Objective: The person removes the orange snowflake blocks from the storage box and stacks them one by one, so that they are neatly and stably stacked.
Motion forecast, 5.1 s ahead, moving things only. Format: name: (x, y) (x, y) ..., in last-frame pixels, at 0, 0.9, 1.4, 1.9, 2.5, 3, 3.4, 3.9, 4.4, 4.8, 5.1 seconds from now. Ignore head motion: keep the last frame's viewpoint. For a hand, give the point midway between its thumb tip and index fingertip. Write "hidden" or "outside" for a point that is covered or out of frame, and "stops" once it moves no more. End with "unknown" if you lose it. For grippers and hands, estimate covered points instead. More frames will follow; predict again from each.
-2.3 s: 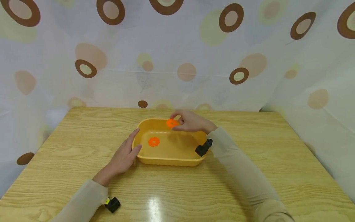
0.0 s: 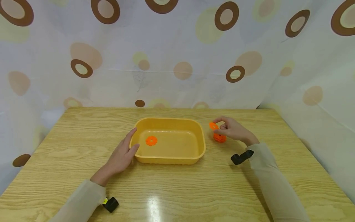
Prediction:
orange snowflake block: (214, 126) (221, 131) (220, 134) stops
right hand: (215, 127) (222, 132) (222, 133) (223, 132) (221, 130) (216, 128) (211, 119) (198, 118) (188, 118) (183, 118) (176, 118)

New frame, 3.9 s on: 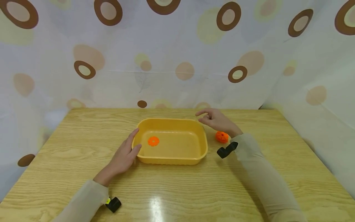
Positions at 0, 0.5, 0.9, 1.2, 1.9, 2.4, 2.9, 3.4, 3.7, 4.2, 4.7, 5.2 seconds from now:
orange snowflake block: (154, 141) (154, 141) (154, 141) (154, 141) (154, 141) (154, 141) (154, 141) (154, 141) (155, 141) (156, 144) (155, 140) (161, 130)
right hand: (200, 118) (190, 118) (185, 118) (178, 119) (165, 127) (158, 138) (159, 140) (160, 140) (161, 140) (164, 143) (162, 137) (167, 128)

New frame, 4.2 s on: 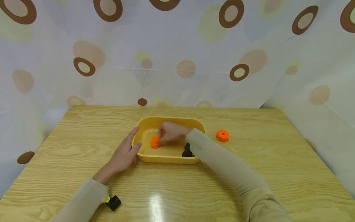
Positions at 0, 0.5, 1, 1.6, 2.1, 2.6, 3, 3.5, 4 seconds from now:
orange snowflake block: (156, 142) (155, 138) (161, 129) (181, 126) (193, 125) (206, 126) (215, 127) (223, 132) (222, 134)
right hand: (164, 141) (162, 136) (167, 127) (186, 124) (200, 123) (212, 123) (222, 125) (226, 128) (228, 127)

